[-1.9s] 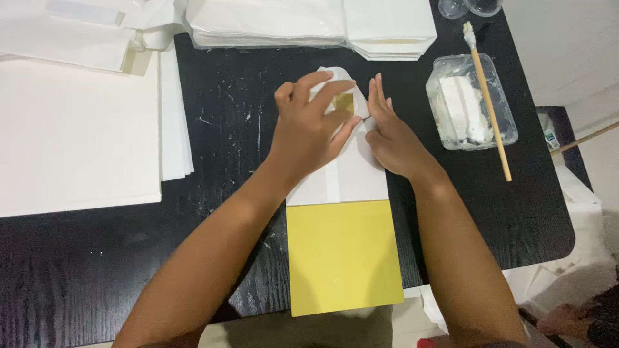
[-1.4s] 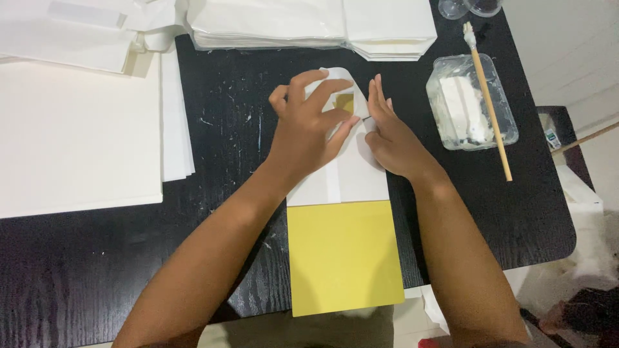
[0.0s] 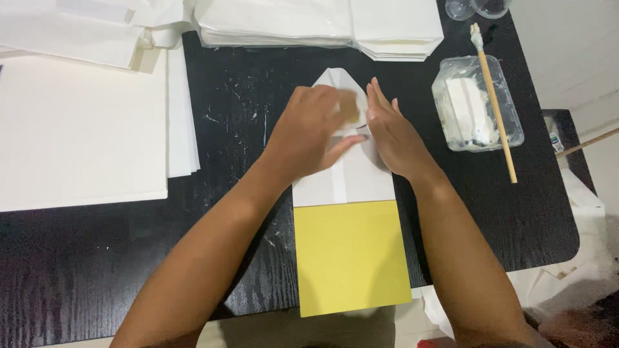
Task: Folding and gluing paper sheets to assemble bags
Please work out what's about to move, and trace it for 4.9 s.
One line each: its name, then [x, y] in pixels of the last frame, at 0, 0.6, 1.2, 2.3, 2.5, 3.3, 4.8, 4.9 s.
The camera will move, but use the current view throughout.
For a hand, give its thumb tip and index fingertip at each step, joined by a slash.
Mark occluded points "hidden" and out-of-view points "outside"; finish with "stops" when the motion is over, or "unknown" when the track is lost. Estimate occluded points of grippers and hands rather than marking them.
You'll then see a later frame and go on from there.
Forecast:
left hand: [365, 137]/[349, 112] [344, 168]/[341, 118] [339, 183]/[341, 155] [351, 154]/[356, 83] [351, 162]/[358, 82] [352, 162]/[359, 85] [345, 124]/[338, 84] [354, 118]/[344, 77]
right hand: [372, 111]/[367, 87] [357, 130]/[351, 96] [343, 132]/[352, 95] [337, 162]/[355, 93] [355, 134]/[364, 92] [346, 141]/[370, 90] [335, 153]/[354, 102] [335, 152]/[354, 101]

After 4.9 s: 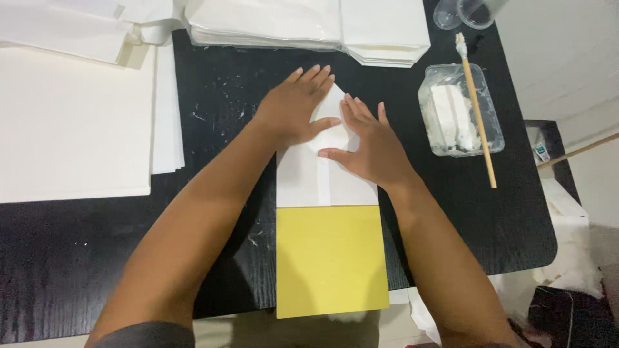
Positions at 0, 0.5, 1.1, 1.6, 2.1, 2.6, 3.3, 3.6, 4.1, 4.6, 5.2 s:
yellow and white paper bag: [328, 201] [328, 201] [328, 200] [329, 199] [329, 206] [330, 224] [335, 221] [330, 222] [322, 210] [331, 211] [339, 226]
left hand: [340, 121]/[332, 80] [337, 138]/[340, 81] [325, 162]/[339, 149] [305, 144]/[318, 127] [312, 153]/[319, 143] [318, 154]/[324, 140] [319, 150]/[321, 145] [318, 146]/[315, 124] [314, 129]/[289, 78] [318, 140]/[297, 78] [320, 153]/[309, 106]
right hand: [321, 154]/[341, 104] [334, 142]/[341, 105] [352, 122]/[345, 102] [338, 151]/[325, 138] [327, 158]/[325, 156] [335, 137]/[332, 133] [346, 121]/[351, 107] [341, 128]/[362, 121] [333, 138]/[356, 96] [337, 131]/[361, 86] [325, 146]/[346, 100]

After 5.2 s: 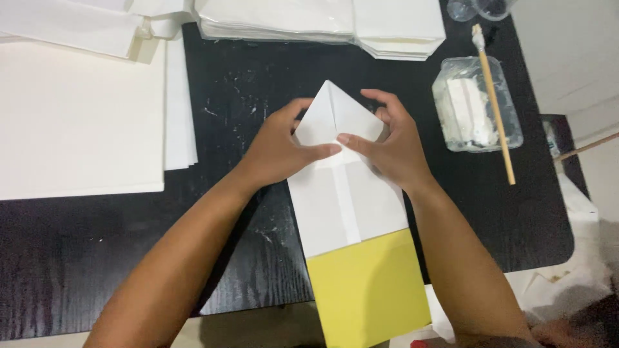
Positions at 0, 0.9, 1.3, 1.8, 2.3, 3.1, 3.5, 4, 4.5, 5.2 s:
yellow and white paper bag: [354, 224] [354, 217] [357, 222] [358, 212] [351, 225] [347, 243] [347, 245] [349, 243] [355, 227] [352, 240]
left hand: [336, 150]/[325, 101] [334, 153]/[331, 120] [337, 159]/[333, 124] [338, 148]/[329, 117] [332, 146]/[321, 141] [327, 140]/[320, 140] [328, 138]/[322, 134] [312, 136]/[312, 131] [311, 124]/[320, 115] [324, 140]/[333, 125]
right hand: [340, 142]/[362, 95] [341, 153]/[364, 84] [347, 140]/[367, 93] [351, 142]/[374, 89] [333, 156]/[349, 103] [318, 168]/[330, 114] [316, 166]/[330, 114] [323, 156]/[339, 104] [336, 143]/[353, 94] [323, 154]/[336, 105]

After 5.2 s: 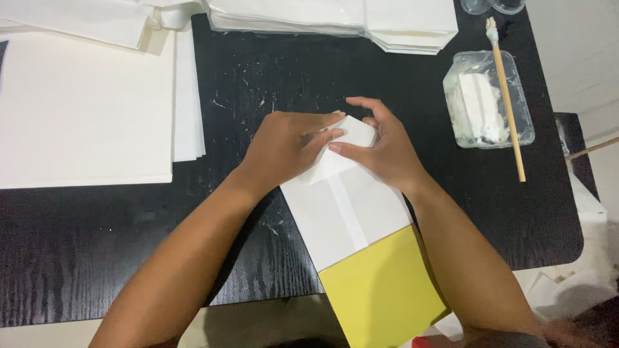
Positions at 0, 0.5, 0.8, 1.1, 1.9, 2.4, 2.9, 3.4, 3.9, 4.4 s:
yellow and white paper bag: [361, 233] [362, 230] [361, 227] [361, 229] [356, 244] [365, 229] [360, 224] [360, 225] [361, 208] [357, 203]
left hand: [333, 133]/[343, 118] [339, 139]/[351, 135] [336, 137]/[335, 109] [343, 144]/[342, 118] [332, 139]/[339, 133] [337, 143]/[336, 132] [317, 109]/[316, 137] [337, 141]/[335, 134] [349, 146]/[330, 101] [335, 147]/[338, 127]
right hand: [332, 147]/[345, 98] [342, 140]/[354, 92] [355, 128]/[360, 88] [341, 139]/[355, 90] [331, 154]/[342, 99] [340, 142]/[359, 85] [347, 133]/[371, 82] [367, 112]/[363, 92] [397, 92]/[395, 81] [387, 101]/[396, 76]

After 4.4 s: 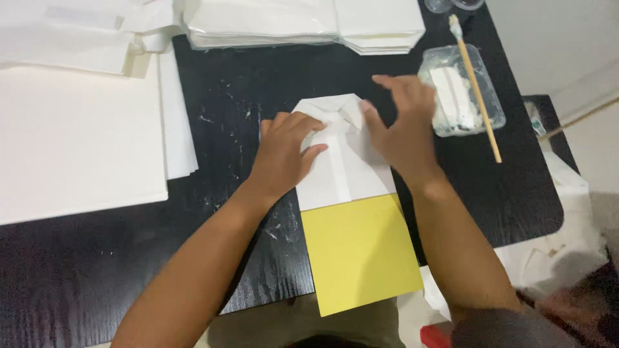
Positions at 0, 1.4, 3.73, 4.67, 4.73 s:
wooden-handled glue brush: [476, 89] [564, 56] [539, 59] [544, 59] [535, 59]
right hand: [365, 101]/[371, 77] [600, 39]/[582, 46] [532, 49]/[537, 49] [518, 53]/[530, 53] [512, 54]/[526, 54]

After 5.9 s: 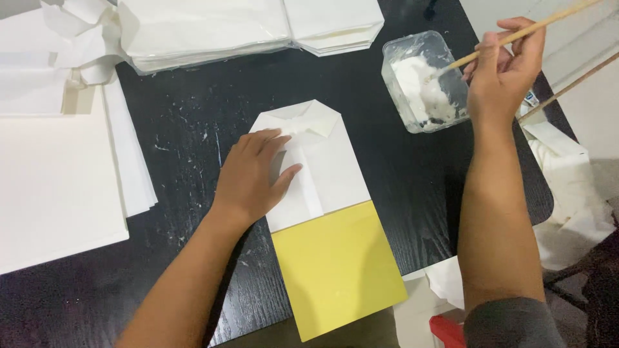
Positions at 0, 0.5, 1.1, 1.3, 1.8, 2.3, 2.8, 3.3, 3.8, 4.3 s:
wooden-handled glue brush: [517, 35] [509, 36] [517, 34] [516, 34] [500, 47] [402, 85] [379, 90] [376, 91] [373, 92] [380, 95]
left hand: [297, 169]/[287, 137] [297, 170]/[286, 134] [303, 173]/[296, 136] [303, 174]/[297, 138] [311, 169]/[317, 140] [336, 207]/[327, 167] [347, 209]/[330, 169] [347, 211]/[331, 172] stops
right hand: [493, 31]/[501, 29] [484, 35]/[492, 29] [492, 32]/[501, 26] [489, 33]/[497, 29] [520, 30]/[517, 31] [374, 88]/[385, 84] [338, 107]/[354, 101] [335, 110]/[349, 103] [331, 110]/[343, 105] [339, 109]/[350, 103]

